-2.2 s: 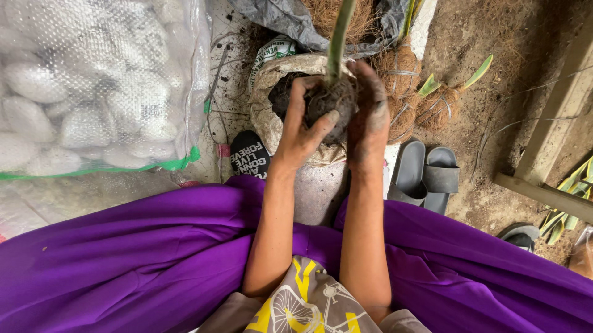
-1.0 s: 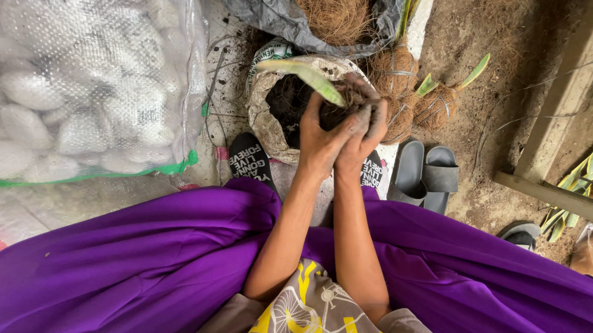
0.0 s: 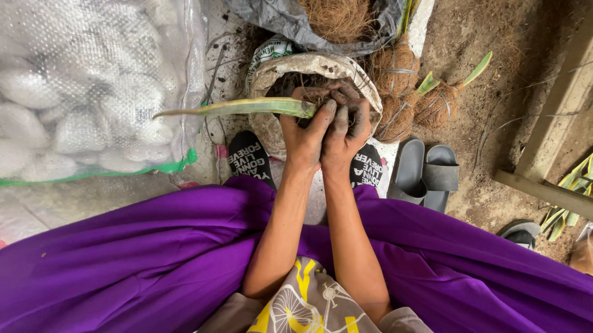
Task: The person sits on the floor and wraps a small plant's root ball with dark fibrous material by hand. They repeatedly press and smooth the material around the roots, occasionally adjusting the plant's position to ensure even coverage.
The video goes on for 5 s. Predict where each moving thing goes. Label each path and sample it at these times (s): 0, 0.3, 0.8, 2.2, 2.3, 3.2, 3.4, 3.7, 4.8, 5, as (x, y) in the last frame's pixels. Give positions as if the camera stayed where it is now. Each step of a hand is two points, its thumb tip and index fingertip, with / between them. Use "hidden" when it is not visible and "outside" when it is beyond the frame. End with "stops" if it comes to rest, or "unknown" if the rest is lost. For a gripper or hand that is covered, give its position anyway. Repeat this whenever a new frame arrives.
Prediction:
snake plant with dark soil root ball: (324, 111) (326, 112) (323, 115) (320, 116) (323, 119) (332, 127) (331, 129) (327, 127) (335, 116) (338, 122)
left hand: (331, 106)/(324, 95) (326, 105)/(317, 93) (325, 108)/(321, 89) (332, 108)/(330, 93) (334, 112)/(330, 82) (345, 110)/(359, 109) (338, 113)/(357, 100) (327, 113)/(338, 79) (351, 113)/(344, 81) (353, 115)/(355, 91)
right hand: (340, 108)/(337, 94) (351, 105)/(341, 86) (368, 105)/(342, 70) (357, 112)/(358, 79) (374, 113)/(364, 67) (362, 116)/(325, 108) (357, 126)/(325, 114) (341, 110)/(324, 108) (368, 109)/(351, 90) (369, 104)/(345, 100)

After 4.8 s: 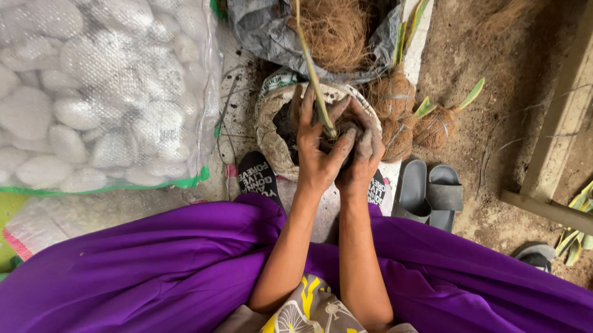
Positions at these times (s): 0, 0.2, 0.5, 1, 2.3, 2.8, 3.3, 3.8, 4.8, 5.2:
snake plant with dark soil root ball: (337, 137) (340, 143) (342, 136) (345, 133) (365, 131) (331, 126) (320, 122) (325, 125) (328, 134) (326, 129)
left hand: (352, 134)/(345, 105) (354, 136)/(355, 114) (339, 130)/(320, 87) (357, 134)/(348, 118) (367, 109)/(366, 97) (323, 115)/(329, 108) (316, 108)/(300, 84) (319, 107)/(317, 99) (339, 120)/(339, 114) (330, 111)/(308, 87)
right hand: (368, 130)/(352, 113) (369, 126)/(347, 123) (393, 140)/(346, 118) (383, 130)/(363, 103) (419, 137)/(382, 111) (350, 117)/(353, 97) (354, 101)/(321, 86) (350, 114)/(329, 107) (371, 112)/(338, 89) (348, 115)/(333, 114)

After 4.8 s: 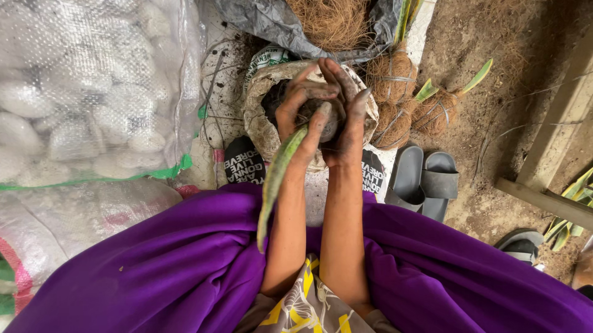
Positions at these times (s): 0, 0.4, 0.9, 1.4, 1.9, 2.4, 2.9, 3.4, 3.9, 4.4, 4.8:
left hand: (333, 105)/(334, 97) (323, 94)/(301, 66) (328, 99)/(333, 89) (308, 102)/(285, 66) (318, 93)/(324, 91) (321, 99)/(325, 94) (334, 107)/(338, 96) (318, 90)/(321, 78) (327, 102)/(339, 98) (315, 98)/(301, 57) (307, 93)/(331, 89)
right hand: (367, 97)/(333, 69) (343, 98)/(327, 96) (348, 94)/(345, 74) (326, 109)/(318, 99) (354, 105)/(335, 95) (340, 95)/(331, 75) (367, 101)/(331, 77) (363, 106)/(333, 100) (389, 107)/(358, 72) (337, 105)/(328, 98) (342, 101)/(327, 97)

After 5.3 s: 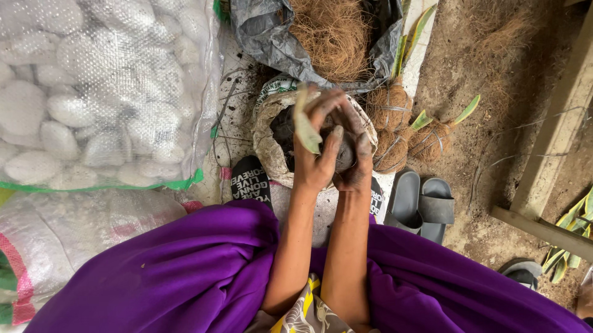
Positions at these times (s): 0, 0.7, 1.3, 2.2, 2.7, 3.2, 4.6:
snake plant with dark soil root ball: (334, 150) (322, 146) (326, 144) (321, 142) (330, 133) (305, 129) (302, 113)
left hand: (336, 131)/(336, 102) (317, 119)/(333, 114) (321, 122)/(306, 87) (321, 126)/(329, 122) (339, 130)/(330, 106) (299, 113)/(300, 105) (303, 118)/(287, 97)
right hand: (361, 144)/(341, 105) (346, 126)/(327, 118) (340, 129)/(324, 124) (344, 119)/(346, 94) (406, 118)/(361, 103) (314, 160)/(339, 143) (330, 136)/(342, 123)

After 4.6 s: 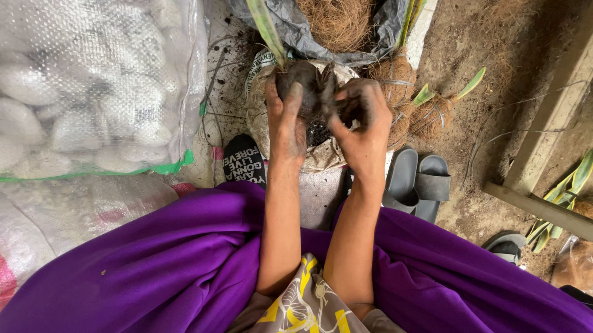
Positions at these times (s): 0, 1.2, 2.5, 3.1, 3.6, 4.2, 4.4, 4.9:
snake plant with dark soil root ball: (298, 87) (302, 89) (328, 97) (331, 105) (331, 108) (325, 109) (326, 110) (327, 115)
handful of dark soil: (334, 100) (338, 100) (347, 120) hidden hidden hidden hidden hidden
left hand: (300, 93)/(282, 69) (297, 93)/(278, 72) (333, 123)/(324, 82) (330, 112)/(295, 64) (350, 118)/(336, 85) (331, 109)/(320, 75) (320, 99)/(317, 70) (321, 110)/(313, 63)
right hand: (329, 113)/(342, 99) (336, 111)/(353, 96) (342, 130)/(342, 72) (390, 116)/(347, 80) (380, 100)/(344, 90) (351, 105)/(337, 84) (374, 99)/(336, 83) (404, 102)/(345, 69)

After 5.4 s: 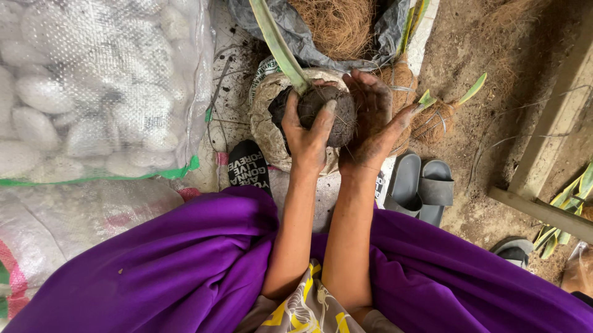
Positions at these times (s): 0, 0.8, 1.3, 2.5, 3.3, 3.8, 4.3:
left hand: (332, 104)/(319, 86) (337, 116)/(313, 79) (329, 101)/(318, 83) (334, 112)/(313, 82) (323, 108)/(320, 105) (324, 107)/(320, 99) (322, 110)/(332, 85)
right hand: (417, 111)/(364, 82) (377, 103)/(345, 79) (386, 118)/(330, 81) (396, 108)/(346, 76) (348, 100)/(327, 96) (375, 109)/(358, 71) (350, 104)/(333, 99)

